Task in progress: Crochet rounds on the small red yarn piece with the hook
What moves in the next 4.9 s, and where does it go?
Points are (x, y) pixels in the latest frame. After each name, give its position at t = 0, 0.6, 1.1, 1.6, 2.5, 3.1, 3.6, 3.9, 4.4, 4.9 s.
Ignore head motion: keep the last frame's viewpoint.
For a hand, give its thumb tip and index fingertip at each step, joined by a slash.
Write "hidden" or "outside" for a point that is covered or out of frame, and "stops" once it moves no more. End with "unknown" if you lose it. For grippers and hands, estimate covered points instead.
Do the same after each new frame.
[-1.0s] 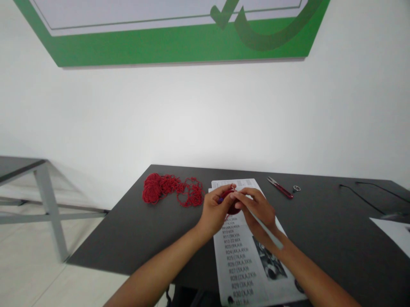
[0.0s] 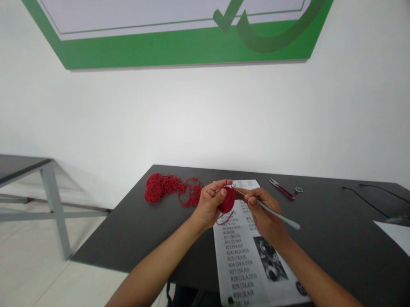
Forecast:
small red crochet piece: (227, 200) (224, 199) (234, 201) (236, 205) (236, 203) (232, 203) (225, 195) (232, 200) (236, 204) (230, 203)
crochet hook with gray handle: (266, 207) (263, 205) (263, 197) (270, 193) (263, 221) (263, 228) (265, 206) (262, 195) (256, 229) (266, 212)
left hand: (228, 191)/(230, 183) (224, 190)/(227, 185) (240, 198)/(236, 189) (240, 198)/(237, 191) (239, 202)/(241, 188) (234, 192)/(235, 185) (226, 185)/(224, 177) (234, 193)/(231, 184) (239, 196)/(238, 186) (232, 195)/(231, 183)
right hand: (249, 198)/(244, 199) (251, 196)/(246, 200) (252, 190)/(246, 191) (253, 188)/(247, 192) (241, 203)/(237, 199) (241, 207)/(235, 202) (249, 193)/(245, 197) (253, 190)/(247, 195) (240, 203)/(234, 197) (245, 203)/(243, 204)

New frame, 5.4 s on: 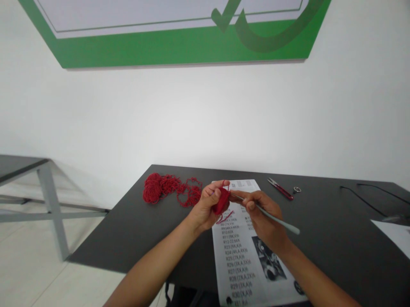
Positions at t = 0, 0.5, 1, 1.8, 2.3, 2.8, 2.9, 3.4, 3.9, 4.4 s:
small red crochet piece: (222, 200) (222, 200) (231, 201) (233, 204) (234, 204) (233, 202) (230, 202) (225, 195) (234, 201) (233, 203)
crochet hook with gray handle: (264, 211) (263, 212) (259, 200) (272, 205) (256, 225) (250, 226) (260, 223) (263, 208) (262, 199) (253, 227)
left hand: (221, 193)/(227, 184) (222, 193)/(227, 185) (236, 197)/(233, 187) (238, 197)/(234, 187) (236, 198)/(236, 187) (237, 195)/(234, 184) (234, 194)/(232, 182) (225, 186)/(222, 177) (234, 195)/(230, 183) (237, 196)/(235, 185)
right hand: (246, 204)/(242, 204) (243, 204)/(240, 203) (251, 191)/(248, 194) (248, 196)/(245, 196) (237, 204)/(231, 199) (237, 206)/(231, 197) (238, 205)/(231, 198) (245, 195)/(240, 197) (249, 191)/(243, 191) (237, 205)/(231, 200)

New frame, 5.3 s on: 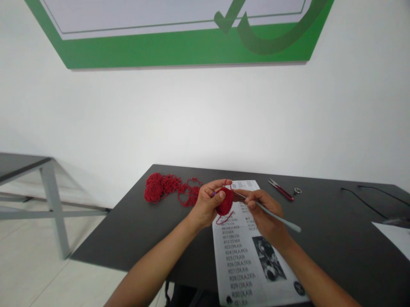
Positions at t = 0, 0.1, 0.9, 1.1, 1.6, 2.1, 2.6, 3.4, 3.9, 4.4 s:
small red crochet piece: (225, 201) (224, 201) (234, 204) (234, 204) (235, 204) (234, 203) (235, 203) (229, 197) (234, 203) (229, 204)
crochet hook with gray handle: (265, 210) (265, 209) (266, 200) (270, 199) (276, 207) (274, 215) (254, 229) (263, 199) (264, 213) (261, 222)
left hand: (227, 194)/(230, 183) (225, 193)/(229, 184) (240, 198)/(236, 187) (240, 197)/(236, 187) (240, 198)/(236, 187) (237, 199)/(237, 187) (240, 196)/(237, 188) (228, 191)/(228, 183) (235, 198)/(236, 188) (235, 194)/(233, 186)
right hand: (247, 203)/(245, 205) (250, 201)/(246, 203) (247, 193)/(244, 192) (250, 192)/(246, 193) (249, 198)/(246, 199) (244, 202)/(240, 201) (239, 206)/(232, 200) (250, 190)/(246, 195) (241, 198)/(235, 196) (238, 206)/(235, 205)

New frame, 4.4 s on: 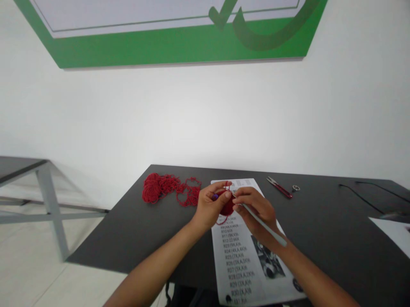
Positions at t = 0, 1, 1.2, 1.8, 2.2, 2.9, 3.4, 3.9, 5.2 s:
small red crochet piece: (227, 203) (221, 201) (225, 204) (231, 204) (232, 203) (234, 203) (224, 194) (229, 199) (225, 201)
crochet hook with gray handle: (259, 220) (261, 206) (255, 200) (270, 199) (273, 202) (251, 232) (255, 217) (259, 196) (264, 209)
left hand: (233, 193)/(231, 184) (221, 191)/(225, 184) (226, 194)/(229, 188) (237, 197)/(233, 186) (237, 197)/(233, 185) (236, 195)/(235, 186) (226, 188)/(223, 177) (230, 191)/(227, 179) (226, 191)/(228, 178)
right hand: (236, 204)/(233, 204) (249, 198)/(242, 202) (250, 191)/(244, 199) (248, 191)/(246, 193) (247, 195)/(244, 196) (238, 205)/(229, 198) (235, 202)/(231, 201) (251, 188)/(246, 193) (243, 202)/(239, 203)

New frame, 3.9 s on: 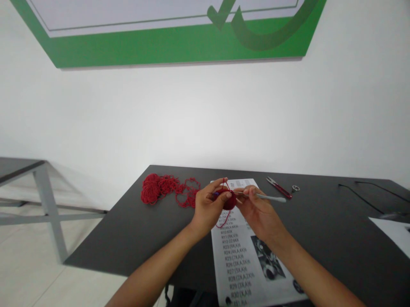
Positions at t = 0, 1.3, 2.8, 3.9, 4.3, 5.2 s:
small red crochet piece: (228, 200) (224, 201) (225, 203) (231, 205) (234, 203) (222, 194)
crochet hook with gray handle: (259, 196) (263, 210) (258, 200) (271, 199) (271, 208) (255, 215)
left hand: (230, 191)/(227, 179) (226, 191)/(227, 179) (226, 193)/(229, 184) (231, 190)/(233, 185) (231, 195)/(233, 184) (222, 188)/(222, 177)
right hand: (251, 188)/(245, 194) (242, 202)/(239, 203) (252, 189)/(248, 196) (247, 192)/(244, 194) (243, 198)/(240, 197) (234, 201)/(231, 199)

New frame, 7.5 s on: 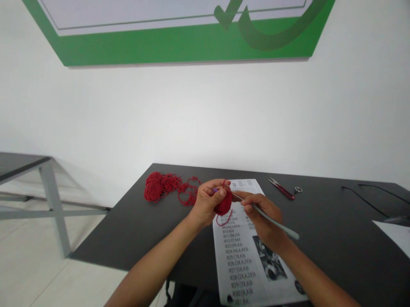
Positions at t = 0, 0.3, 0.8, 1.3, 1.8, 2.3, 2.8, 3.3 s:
small red crochet piece: (224, 201) (224, 201) (223, 199) (228, 203) (236, 205) (236, 207) (236, 206) (236, 202)
crochet hook with gray handle: (265, 215) (266, 212) (263, 215) (259, 201) (267, 201) (275, 202) (274, 219) (254, 229)
left hand: (227, 190)/(228, 184) (224, 190)/(227, 186) (225, 189)/(227, 185) (232, 193)/(231, 189) (241, 198)/(236, 188) (243, 199)/(236, 188) (240, 198)/(236, 188) (240, 199)/(236, 185)
right hand: (245, 207)/(240, 206) (249, 204)/(244, 206) (242, 205)/(240, 205) (252, 190)/(248, 197) (247, 192)/(242, 192) (250, 194)/(246, 196) (244, 204)/(240, 203) (239, 204)/(232, 199)

